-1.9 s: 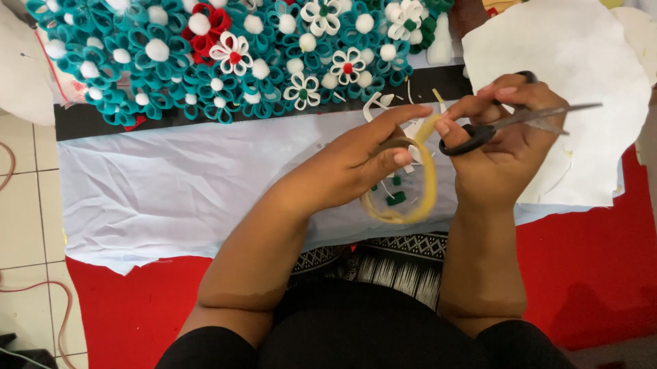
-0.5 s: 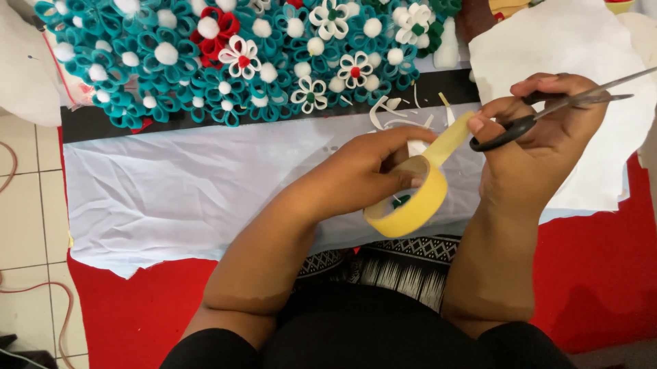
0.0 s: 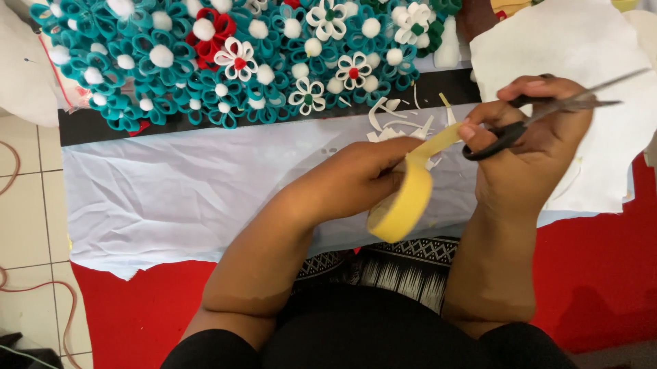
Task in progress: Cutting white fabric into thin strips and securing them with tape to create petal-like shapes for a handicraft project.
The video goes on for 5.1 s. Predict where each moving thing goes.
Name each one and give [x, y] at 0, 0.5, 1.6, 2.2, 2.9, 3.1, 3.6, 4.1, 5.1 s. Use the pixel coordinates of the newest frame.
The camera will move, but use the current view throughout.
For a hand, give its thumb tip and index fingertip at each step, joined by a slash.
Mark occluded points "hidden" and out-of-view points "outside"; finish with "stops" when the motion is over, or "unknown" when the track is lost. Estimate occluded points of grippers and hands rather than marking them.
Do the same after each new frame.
yellow tape roll: [400, 202] [416, 211] [386, 184] [393, 182] [404, 191] [404, 191] [403, 190] [391, 180] hidden
black-handled scissors: [534, 119] [536, 121] [531, 114] [461, 163] [458, 169] [457, 170] [453, 166] [472, 134] [419, 177]
wide piece of yellow tape: hidden hidden hidden hidden hidden hidden hidden [453, 105] [392, 150]
left hand: [398, 175]/[433, 152] [412, 196]/[441, 152] [406, 190]/[427, 145] [414, 160]/[431, 139] [400, 172]/[427, 155] [402, 174]/[420, 160] [398, 171]/[424, 158] [375, 161]/[392, 82] [381, 155]/[413, 127]
right hand: [463, 123]/[536, 95] [468, 122]/[540, 98] [501, 146]/[502, 91] [454, 196]/[445, 144] [453, 205]/[438, 151] [449, 205]/[436, 150] [449, 198]/[437, 146] [462, 166]/[464, 118] [419, 207]/[394, 170]

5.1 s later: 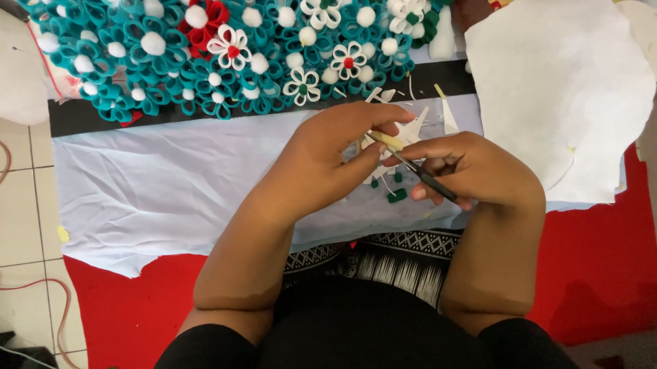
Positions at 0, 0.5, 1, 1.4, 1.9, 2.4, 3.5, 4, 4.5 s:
black-handled scissors: [414, 168] [406, 173] [407, 174] [435, 142] [406, 138] [404, 140] [404, 140] [420, 126] [406, 142]
wide piece of yellow tape: [387, 140] [386, 135] [375, 129] [369, 117] [367, 114] [370, 119] [369, 119] [367, 129] [356, 147]
thin yellow tape strip: hidden hidden hidden hidden hidden hidden hidden [397, 91] [382, 120]
left hand: [376, 144]/[407, 116] [379, 116]/[397, 114] [356, 122]/[383, 128] [364, 113]/[373, 76] [363, 112]/[361, 62] [364, 118]/[363, 65] [362, 119]/[363, 64] [367, 112]/[371, 76] [367, 110]/[373, 121]
right hand: [414, 198]/[390, 162] [406, 200]/[382, 172] [412, 206]/[384, 180] [426, 176]/[413, 132] [407, 163]/[402, 128] [396, 169]/[391, 132] [413, 161]/[390, 136] [413, 154]/[409, 110] [419, 164]/[393, 133]

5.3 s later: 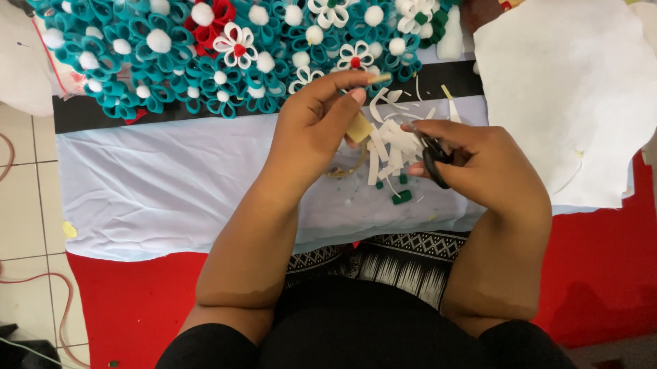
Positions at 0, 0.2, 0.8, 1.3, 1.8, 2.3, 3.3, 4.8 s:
black-handled scissors: [425, 145] [419, 138] [405, 145] [406, 144] [406, 143] [411, 143] [408, 148] [418, 160]
wide piece of yellow tape: [358, 128] [370, 113] [372, 119] [373, 119] [373, 119] [369, 123] [357, 144] [361, 148]
thin yellow tape strip: [380, 78] [375, 52] [378, 57] [379, 56] [379, 56] [380, 63] [387, 115] [393, 124]
thin yellow tape strip: hidden hidden hidden hidden hidden [382, 110] [377, 119] [388, 123]
left hand: [358, 93]/[375, 79] [371, 114]/[366, 55] [369, 122]/[372, 59] [368, 120]/[372, 59] [370, 119]/[373, 58] [367, 122]/[371, 63] [363, 110]/[380, 110] [371, 126]/[386, 123]
right hand: [411, 173]/[406, 129] [408, 175]/[404, 146] [397, 175]/[391, 141] [397, 174]/[390, 139] [398, 173]/[391, 139] [405, 169]/[397, 136] [408, 179]/[405, 141] [411, 190]/[392, 155]

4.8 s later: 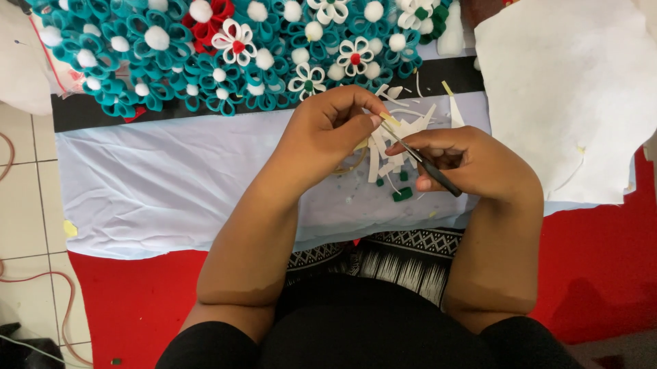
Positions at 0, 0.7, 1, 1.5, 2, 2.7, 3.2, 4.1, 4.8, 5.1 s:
black-handled scissors: [418, 157] [412, 170] [416, 144] [408, 135] [409, 137] [406, 137] [406, 137] [412, 127] [415, 152] [415, 156]
wide piece of yellow tape: [360, 145] [345, 126] [366, 107] [363, 104] [365, 106] [372, 116] [372, 116] [363, 121] [351, 126] hidden
thin yellow tape strip: [392, 120] [378, 88] [363, 40] [371, 28] [383, 29] [376, 30] [376, 30] [375, 38] [393, 43] [387, 39]
thin yellow tape strip: [387, 120] [377, 94] [366, 43] [373, 30] [386, 32] [379, 32] [379, 32] hidden hidden hidden
thin yellow tape strip: hidden hidden hidden hidden hidden hidden hidden [388, 99] [381, 123] [386, 122]
left hand: [370, 122]/[386, 119] [357, 90]/[367, 86] [359, 98]/[354, 47] [360, 109]/[358, 34] [358, 114]/[368, 38] [364, 122]/[367, 37] [366, 121]/[367, 39] [361, 124]/[367, 45] [377, 116]/[377, 45] [380, 111]/[373, 43]
right hand: [411, 187]/[392, 152] [410, 197]/[390, 163] [404, 169]/[390, 138] [403, 165]/[392, 133] [402, 166]/[392, 136] [397, 166]/[390, 136] [401, 164]/[391, 135] [405, 155]/[396, 121] [410, 185]/[392, 147] [411, 186]/[389, 153]

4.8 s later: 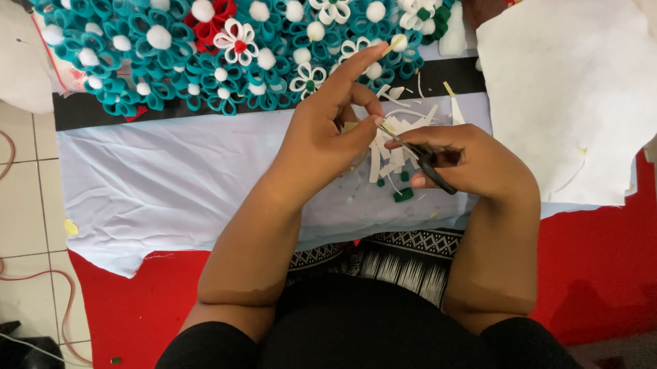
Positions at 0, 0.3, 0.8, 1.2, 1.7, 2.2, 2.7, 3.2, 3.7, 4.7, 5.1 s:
black-handled scissors: [415, 153] [415, 157] [479, 96] [461, 99] [464, 99] [453, 97] [445, 97] [451, 94] [417, 116] [386, 126] [382, 127]
wide piece of yellow tape: [351, 127] hidden hidden hidden hidden hidden hidden hidden [361, 103] [349, 95] [344, 94]
thin yellow tape strip: [393, 44] [387, 40] [381, 45] [390, 59] [396, 130] [397, 131] [397, 133] [395, 127] [345, 31] [327, 19] [328, 14]
thin yellow tape strip: hidden hidden hidden hidden hidden hidden hidden hidden [353, 34] [335, 22] [334, 17]
thin yellow tape strip: [381, 124] [386, 123] [394, 122] [401, 121] hidden hidden hidden hidden hidden hidden hidden
left hand: [377, 117]/[377, 46] [380, 112]/[374, 44] [375, 105]/[374, 48] [379, 109]/[383, 59] [383, 121]/[393, 132] [382, 122]/[394, 129] [385, 125]/[396, 130] [382, 123]/[393, 125] [353, 96]/[343, 40] [340, 85]/[323, 31] [341, 88]/[324, 26]
right hand: [410, 185]/[392, 148] [411, 187]/[389, 153] [422, 110]/[460, 76] [409, 113]/[439, 88] [410, 116]/[444, 87] [402, 116]/[431, 86] [397, 118]/[421, 90] [404, 108]/[429, 83] [387, 137]/[395, 91] [374, 155]/[374, 121] [373, 160]/[372, 124]

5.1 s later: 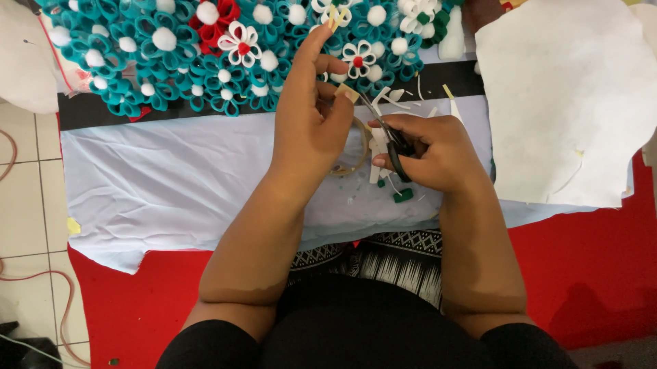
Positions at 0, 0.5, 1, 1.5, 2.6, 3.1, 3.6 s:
black-handled scissors: [384, 128] [385, 129] [386, 129] [386, 130] [391, 141] [392, 153] [472, 106]
wide piece of yellow tape: [347, 94] [356, 101] [357, 103] [357, 102] hidden hidden hidden
thin yellow tape strip: [332, 16] [350, 18] [356, 20] [355, 21] [352, 26] [353, 25] [377, 41]
thin yellow tape strip: [338, 19] [358, 20] [363, 23] [362, 24] [360, 30] [360, 31] [385, 44]
thin yellow tape strip: hidden hidden hidden hidden [369, 109] [369, 113] [404, 110]
left hand: [344, 88]/[327, 28] [355, 101]/[346, 31] [357, 104]/[353, 33] [356, 105]/[352, 34] [356, 94]/[347, 37] [359, 95]/[347, 37] [379, 108]/[372, 50]
right hand: [375, 161]/[373, 125] [375, 159]/[374, 122] [375, 160]/[373, 123] [375, 158]/[372, 123] [380, 169]/[372, 132] [383, 181]/[370, 144] [421, 115]/[457, 84]

